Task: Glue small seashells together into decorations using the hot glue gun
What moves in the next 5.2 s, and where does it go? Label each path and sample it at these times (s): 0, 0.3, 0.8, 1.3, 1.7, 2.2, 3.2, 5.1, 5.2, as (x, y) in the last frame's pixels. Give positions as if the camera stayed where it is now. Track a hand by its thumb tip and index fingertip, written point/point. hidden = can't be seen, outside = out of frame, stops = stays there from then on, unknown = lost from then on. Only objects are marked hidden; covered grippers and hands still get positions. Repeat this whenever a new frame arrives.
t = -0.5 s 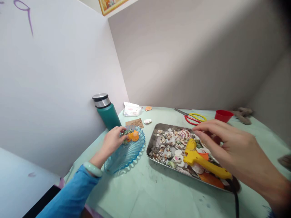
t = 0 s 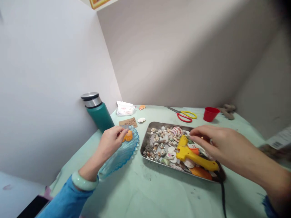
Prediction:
yellow hot glue gun: (190, 154) (190, 154) (190, 154) (187, 152) (187, 153) (212, 135) (195, 135) hidden (196, 152)
small silver metal clip: hidden hidden hidden hidden hidden (167, 135) (177, 143) (168, 136) (168, 136)
left hand: (127, 131)/(126, 136) (156, 140)/(157, 142) (155, 141)/(156, 145) (162, 145)/(161, 146) (164, 139)/(164, 142) (167, 134)/(168, 134) (179, 144)/(176, 145) (170, 137)/(167, 139) (170, 137)/(166, 138)
right hand: (192, 135)/(191, 137) (195, 144)/(196, 148) (197, 153)/(197, 156) (193, 156)/(194, 154) (194, 159)/(191, 151) (205, 139)/(196, 138) (180, 140)/(182, 137) unknown

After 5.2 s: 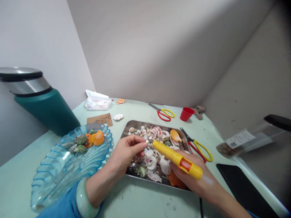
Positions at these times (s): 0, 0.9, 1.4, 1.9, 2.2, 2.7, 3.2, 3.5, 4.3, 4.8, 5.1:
yellow hot glue gun: (176, 160) (176, 150) (178, 148) (175, 159) (175, 159) stops
left hand: (150, 143)/(146, 144) (146, 140)/(142, 142) (147, 140)/(144, 142) (149, 142)/(145, 143) (149, 142)/(145, 144) (149, 142)/(145, 143) (149, 143)/(145, 144) (149, 142)/(145, 143) (149, 142)/(145, 143) (145, 148)/(150, 149) (143, 147)/(147, 147)
right hand: (171, 165)/(174, 169) (187, 162)/(177, 154) (172, 154)/(175, 157) (168, 164)/(175, 173) (168, 163)/(172, 171) (167, 164)/(172, 172) (168, 164)/(172, 171) (168, 165)/(171, 171) (168, 166)/(173, 173) (169, 165)/(172, 170) (169, 166)/(173, 172)

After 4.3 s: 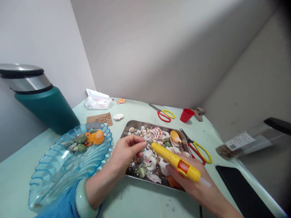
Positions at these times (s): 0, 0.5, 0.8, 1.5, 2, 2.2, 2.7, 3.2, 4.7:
yellow hot glue gun: (175, 162) (176, 161) (176, 162) (178, 162) (176, 163) (180, 163) (177, 163) (175, 166) (171, 170)
left hand: (149, 143)/(145, 143) (145, 149)/(150, 149) (143, 147)/(147, 147) (147, 142)/(145, 144) stops
right hand: (168, 166)/(172, 174) (169, 165)/(171, 171) (169, 167)/(173, 173) (170, 165)/(176, 175) (170, 167)/(173, 174) (171, 165)/(176, 173) (171, 166)/(174, 173) (171, 168)/(174, 176) (168, 173)/(166, 166)

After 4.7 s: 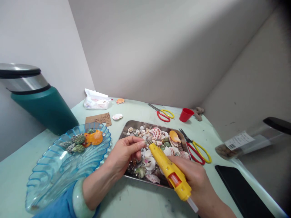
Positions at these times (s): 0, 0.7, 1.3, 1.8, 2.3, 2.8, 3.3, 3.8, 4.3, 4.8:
right hand: (167, 173)/(164, 166) (165, 171)/(165, 159) (165, 171)/(165, 158) (171, 168)/(165, 156) (172, 167)/(165, 157) (176, 168)/(164, 157) (175, 167)/(166, 156) (175, 167)/(166, 156) (171, 169)/(164, 158) (172, 170)/(165, 157)

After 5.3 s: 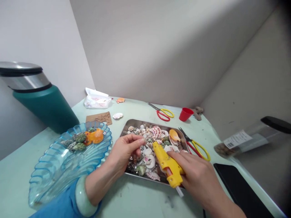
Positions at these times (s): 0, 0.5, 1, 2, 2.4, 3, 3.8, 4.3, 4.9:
yellow hot glue gun: (168, 164) (157, 167) stops
left hand: (146, 140)/(143, 141) (145, 139)/(143, 140) (144, 139)/(142, 140) (145, 137)/(143, 137) (147, 141)/(145, 141) (150, 143)/(146, 144) (150, 143)/(147, 145) (151, 144)/(148, 146) (147, 139)/(146, 144)
right hand: (177, 165)/(168, 155) (167, 162)/(165, 158) (158, 142)/(157, 143) (153, 144)/(150, 140) (156, 144)/(156, 138) (156, 144)/(155, 138) (157, 143)/(153, 141) (156, 144)/(154, 145) (155, 146)/(154, 135)

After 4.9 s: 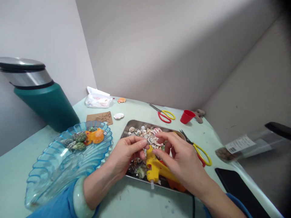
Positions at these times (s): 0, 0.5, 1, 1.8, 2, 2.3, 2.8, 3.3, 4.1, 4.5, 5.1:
small green and white seashell: (152, 140) (153, 141) (153, 145) (153, 146) (152, 146) (151, 147) (152, 148) (153, 145) (153, 147) stops
left hand: (149, 141)/(147, 146) (150, 142)/(150, 142) (152, 145)/(152, 144) (151, 143)/(153, 145) (153, 146)/(153, 142) (152, 147)/(152, 145) (153, 147)/(154, 146) (153, 147)/(151, 146) (150, 144)/(152, 145) (152, 144)/(151, 147) (154, 148)/(150, 151)
right hand: (158, 149)/(156, 137) (158, 148)/(156, 144) (158, 146)/(154, 143) (159, 146)/(158, 150) (158, 148)/(157, 151) (157, 149)/(157, 153) (158, 147)/(157, 152) (160, 143)/(158, 145) (157, 147)/(155, 148) (159, 144)/(157, 151) (159, 143)/(163, 155)

